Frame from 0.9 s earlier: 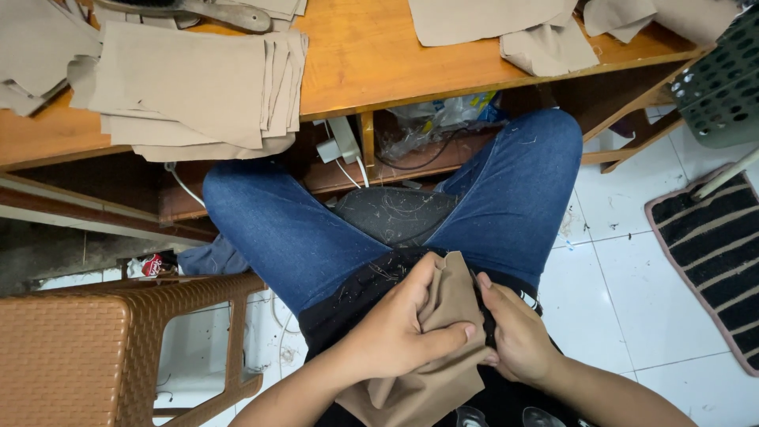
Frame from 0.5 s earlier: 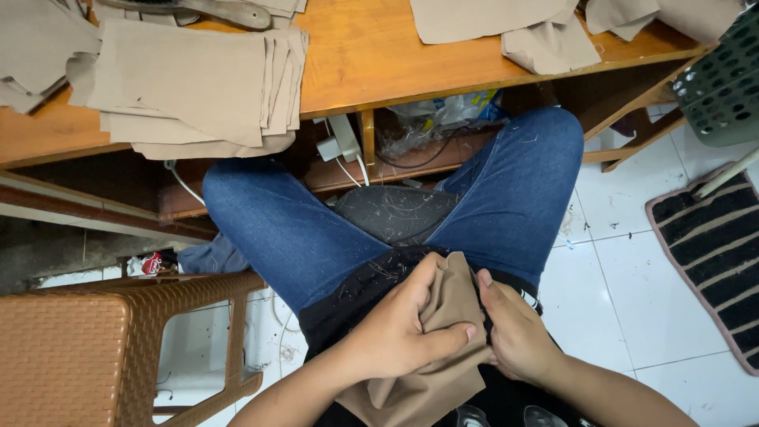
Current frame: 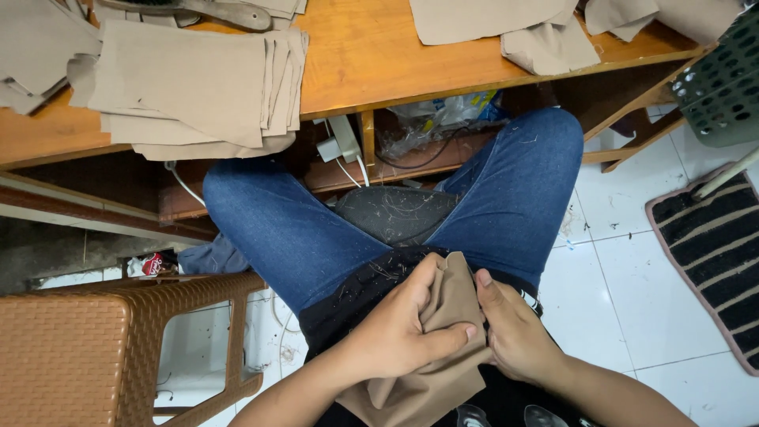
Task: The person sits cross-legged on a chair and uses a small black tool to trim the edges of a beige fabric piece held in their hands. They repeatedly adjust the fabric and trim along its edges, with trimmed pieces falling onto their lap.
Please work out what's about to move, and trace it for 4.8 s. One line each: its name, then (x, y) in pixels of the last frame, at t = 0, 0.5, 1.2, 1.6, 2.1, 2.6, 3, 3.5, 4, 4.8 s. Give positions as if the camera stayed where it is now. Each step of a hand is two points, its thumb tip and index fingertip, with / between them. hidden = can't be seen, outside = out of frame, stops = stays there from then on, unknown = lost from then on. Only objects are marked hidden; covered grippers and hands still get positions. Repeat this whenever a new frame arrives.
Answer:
beige fabric piece: (436, 356) (436, 357) (436, 360) (436, 360) (436, 360) (436, 362) (436, 361) (437, 358) (436, 359) (396, 283)
small black thread snips: (483, 304) (484, 305) (483, 306) (483, 306) (483, 299) (482, 300) (483, 306) (484, 304) (483, 307) (512, 256)
left hand: (471, 329)/(455, 297) (473, 333)/(456, 300) (473, 339)/(458, 304) (473, 339)/(458, 304) (473, 339)/(466, 298) (472, 339)/(453, 310) (473, 340)/(453, 310) (475, 337)/(462, 301) (475, 339)/(457, 304) (347, 221)/(362, 235)
right hand: (482, 273)/(470, 321) (484, 274)/(479, 314) (484, 271)/(471, 314) (484, 268)/(466, 316) (489, 266)/(484, 312) (484, 264)/(473, 316) (484, 266)/(473, 308) (485, 268)/(472, 315) (485, 266)/(460, 310) (459, 263)/(508, 269)

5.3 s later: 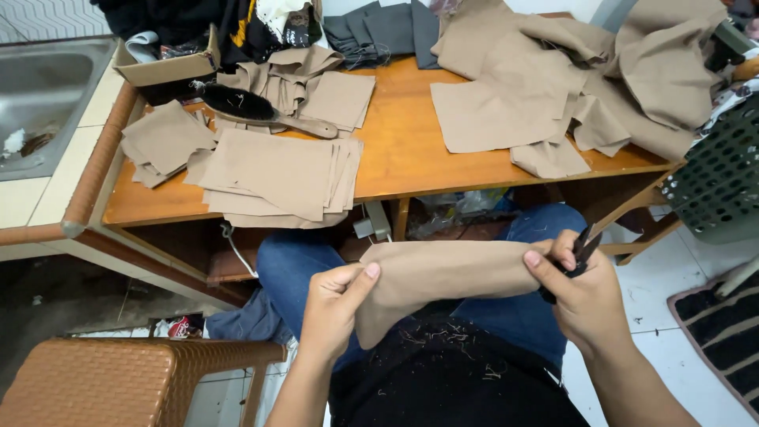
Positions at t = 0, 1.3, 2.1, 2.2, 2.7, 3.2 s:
beige fabric piece: (433, 275) (449, 309) (426, 312) (426, 309) (409, 296) (420, 297)
small black thread snips: (576, 259) (568, 255) (566, 295) (564, 295) (539, 291) (585, 270)
left hand: (375, 267)/(346, 303) (383, 310)/(426, 303) (355, 303)/(393, 286) (356, 300)/(394, 284) (341, 294)/(371, 271) (363, 316)/(395, 287)
right hand: (531, 253)/(571, 272) (534, 244)/(564, 263) (515, 313)/(558, 311) (515, 311)/(556, 312) (501, 299)/(535, 298) (540, 271)/(580, 277)

